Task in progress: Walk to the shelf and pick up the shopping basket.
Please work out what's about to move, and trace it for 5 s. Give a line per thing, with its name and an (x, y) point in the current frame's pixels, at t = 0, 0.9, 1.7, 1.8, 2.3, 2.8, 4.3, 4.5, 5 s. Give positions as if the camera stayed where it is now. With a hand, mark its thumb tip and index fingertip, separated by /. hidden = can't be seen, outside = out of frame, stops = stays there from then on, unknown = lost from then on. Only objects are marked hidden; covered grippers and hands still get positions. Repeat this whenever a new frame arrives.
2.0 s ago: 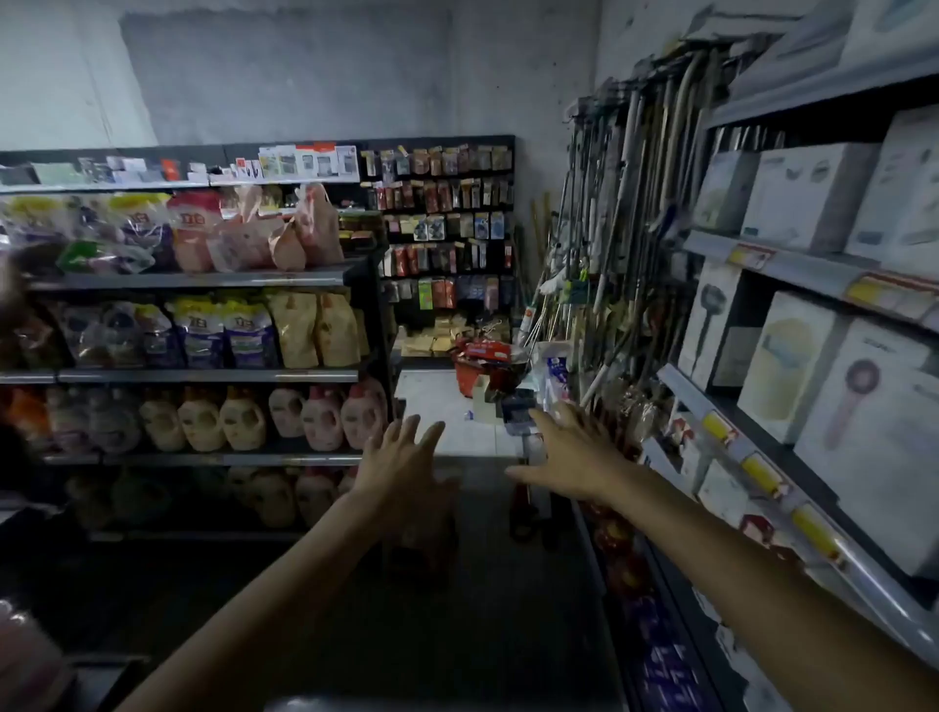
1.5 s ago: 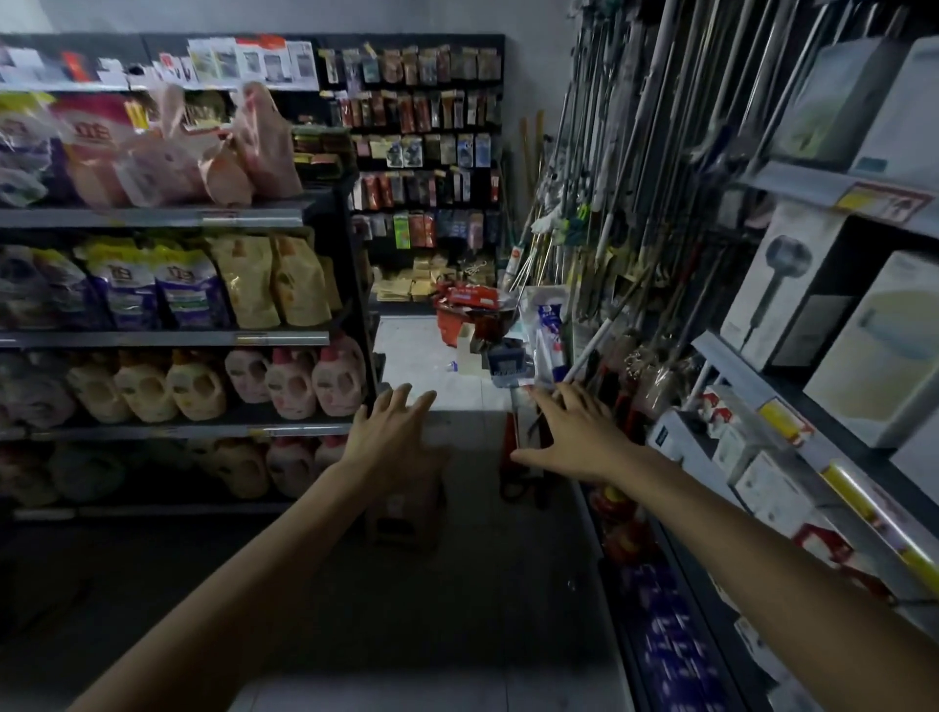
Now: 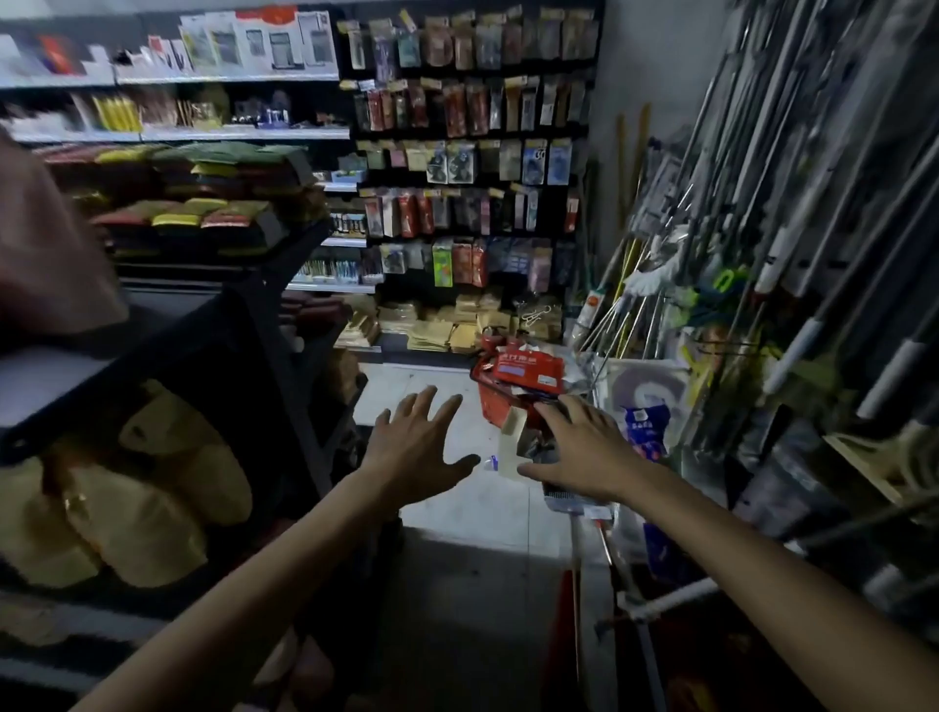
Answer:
left hand: (481, 457)/(458, 389) (484, 277)/(468, 253) (399, 238)/(379, 225) (383, 239)/(363, 227) (310, 228)/(286, 222) (239, 235)/(217, 229) (180, 219)/(172, 212) (182, 220)/(177, 214) (174, 248)/(182, 243)
right hand: (517, 468)/(536, 411) (499, 278)/(506, 255) (408, 238)/(405, 223) (392, 239)/(388, 225) (320, 228)/(310, 218) (252, 237)/(242, 228) (202, 225)/(206, 221) (202, 226)/(208, 222) (186, 252)/(200, 251)

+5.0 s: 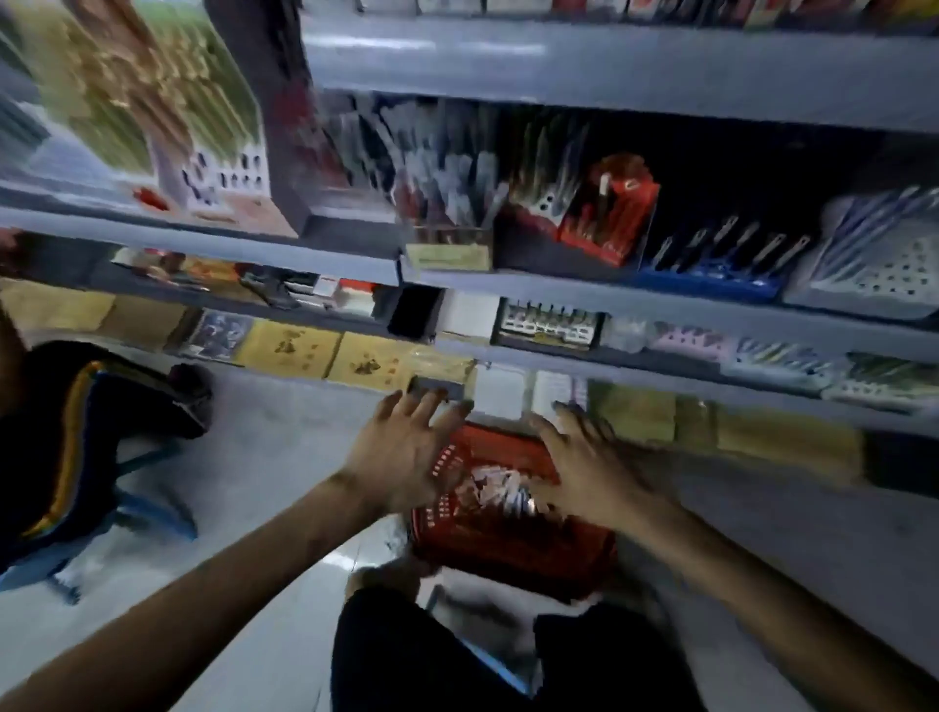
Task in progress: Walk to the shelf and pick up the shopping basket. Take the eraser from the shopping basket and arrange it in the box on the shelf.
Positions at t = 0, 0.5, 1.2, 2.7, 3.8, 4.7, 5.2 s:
left hand: (468, 473)/(465, 396) (438, 508)/(443, 452) (486, 499)/(491, 463) (450, 505)/(457, 481) (452, 511)/(450, 499) stops
right hand: (518, 479)/(534, 412) (510, 543)/(539, 494) (515, 523)/(536, 494) (522, 532)/(532, 512) (517, 510)/(526, 503) (498, 492)/(509, 489) (504, 485)/(513, 486)

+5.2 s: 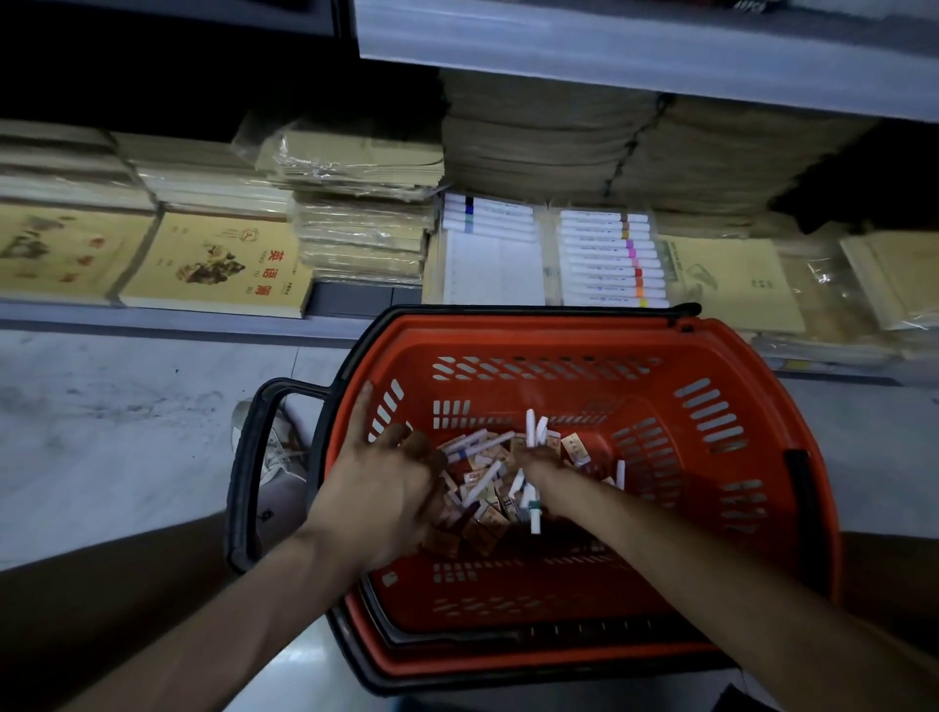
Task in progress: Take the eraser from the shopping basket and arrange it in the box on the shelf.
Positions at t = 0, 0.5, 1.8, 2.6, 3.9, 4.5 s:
bunch of white markers: (533, 467) (590, 463) (603, 471) (603, 471) (606, 470) (601, 481)
left hand: (432, 496)/(418, 484) (441, 482)/(426, 468) (422, 467)/(400, 454) stops
right hand: (511, 453)/(523, 455) (559, 445)/(562, 457) (541, 481)/(518, 464) (488, 451)/(468, 434) (520, 503)/(533, 488) (435, 482)/(470, 440)

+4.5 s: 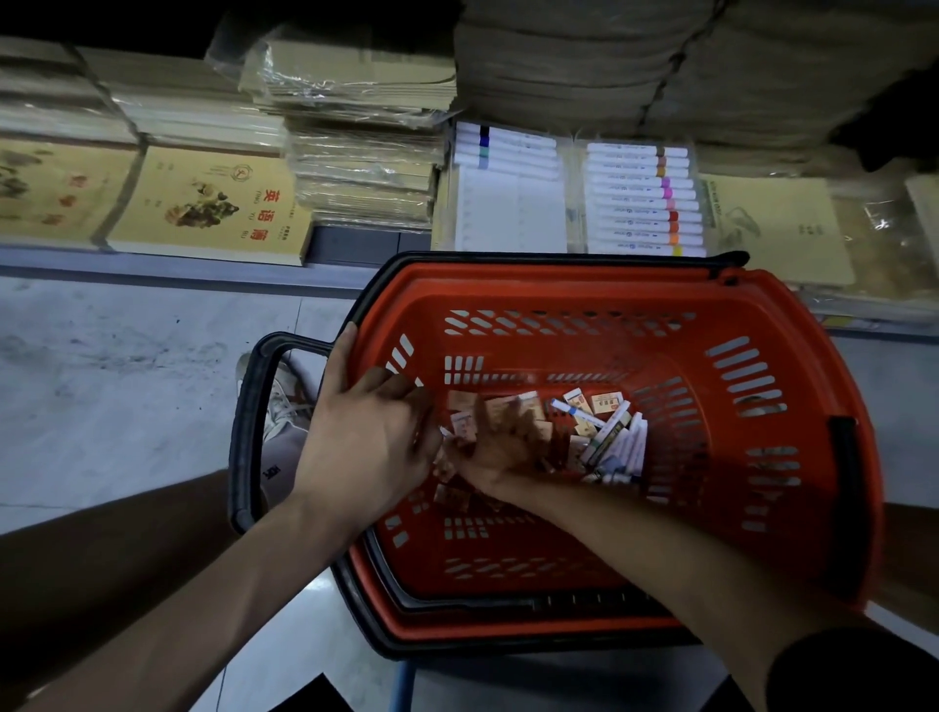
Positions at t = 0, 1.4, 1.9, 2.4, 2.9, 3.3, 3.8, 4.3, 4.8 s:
red shopping basket: (599, 452) (600, 449) (600, 463) (611, 466) (603, 461) (595, 450) (523, 316) stops
left hand: (430, 421)/(407, 417) (435, 409)/(415, 412) (432, 420)/(422, 420) (436, 425)/(433, 418) (413, 420)/(413, 415) (422, 407)/(415, 408) (486, 333)/(500, 334) outside outside

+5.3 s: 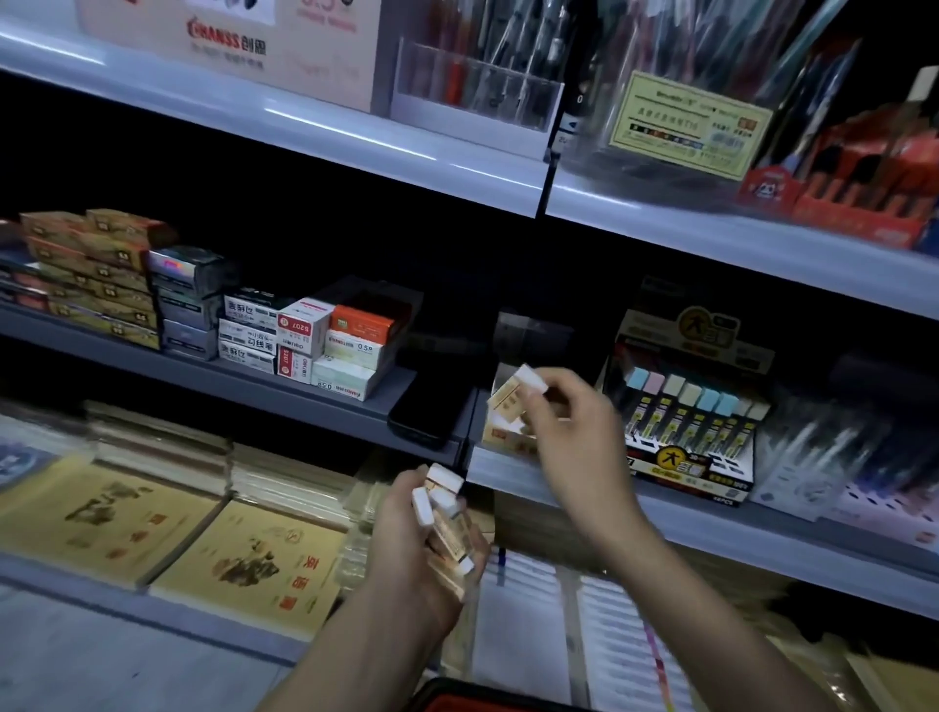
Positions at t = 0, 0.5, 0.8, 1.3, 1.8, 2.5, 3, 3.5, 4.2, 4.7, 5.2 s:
yellow cardboard eraser box: (509, 426) (509, 426) (527, 413) (534, 434) stops
white eraser in tan sleeve: (443, 482) (433, 470) (441, 475) (469, 468) (547, 383) hidden hidden hidden hidden hidden hidden
white eraser in tan sleeve: (423, 508) (412, 493) (422, 497) (448, 496) (410, 509) (465, 462) (485, 434) (516, 396) hidden hidden hidden
white eraser in tan sleeve: (445, 505) (432, 490) (442, 495) (467, 490) (428, 503) (480, 489) (475, 493) (466, 477) (530, 405) (536, 411) hidden
white eraser in tan sleeve: (453, 545) (440, 528) (448, 533) (464, 533) (431, 548) (464, 513) (462, 521) (452, 516) (450, 515) (471, 477) (512, 424)
white eraser in tan sleeve: (446, 575) (435, 556) (443, 567) (455, 571) (428, 580) (460, 562) (462, 567) (452, 563) (454, 569) (449, 563) (449, 553)
left hand: (448, 469)/(453, 491) (436, 460)/(432, 482) (441, 466)/(448, 487) (463, 435)/(489, 467) (395, 488)/(436, 503) (456, 437)/(485, 455) (472, 481)/(492, 471) (464, 461)/(456, 460) (442, 477)/(467, 477) (473, 454)/(478, 464) (441, 449)/(473, 459)
right hand: (528, 388)/(515, 383) (511, 378)/(518, 385) (520, 449)/(517, 440) (475, 447)/(485, 456) (563, 380)/(556, 382) (473, 434)/(470, 444) (501, 444)/(499, 424) (525, 398)/(513, 388) (545, 396)/(544, 388) (550, 384)/(540, 388) (516, 421)/(521, 405)

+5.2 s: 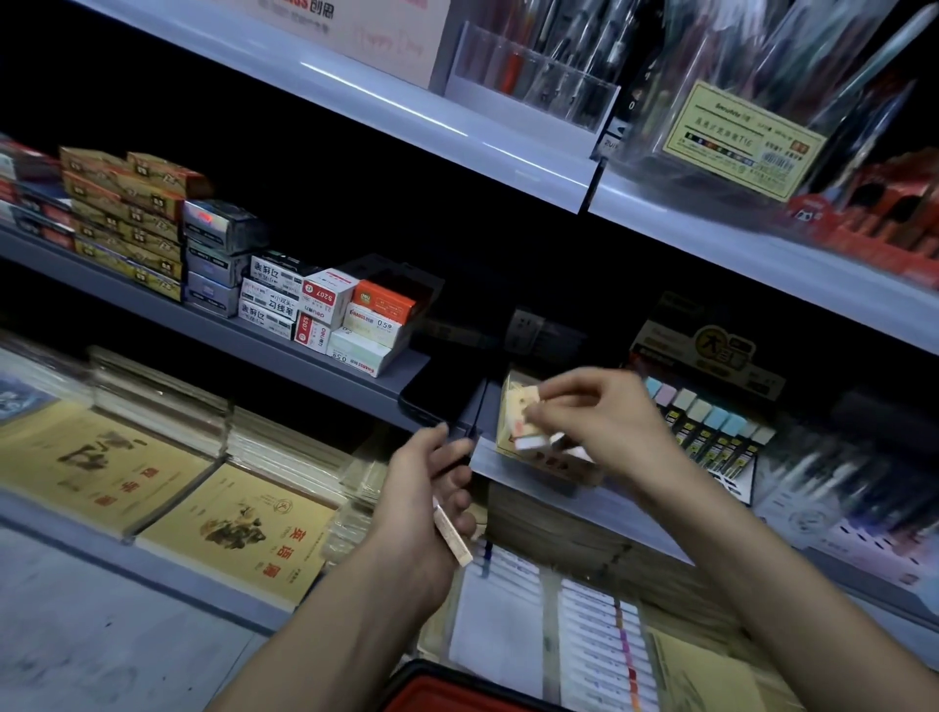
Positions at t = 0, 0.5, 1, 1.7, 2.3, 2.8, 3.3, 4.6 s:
red shopping basket: (462, 691) (462, 691) (462, 691) (462, 691) (462, 691) outside outside outside
white eraser in tan sleeve: (452, 534) (466, 506) (478, 461) (547, 403) (576, 449) hidden hidden hidden
left hand: (454, 432)/(482, 446) (431, 433)/(464, 435) (424, 405)/(469, 400) (482, 434)/(500, 416) outside/(540, 643) outside/(417, 705) outside outside
right hand: (530, 414)/(536, 399) (521, 405)/(525, 409) (486, 465)/(486, 455) (540, 407)/(533, 398) outside/(614, 662) outside outside outside

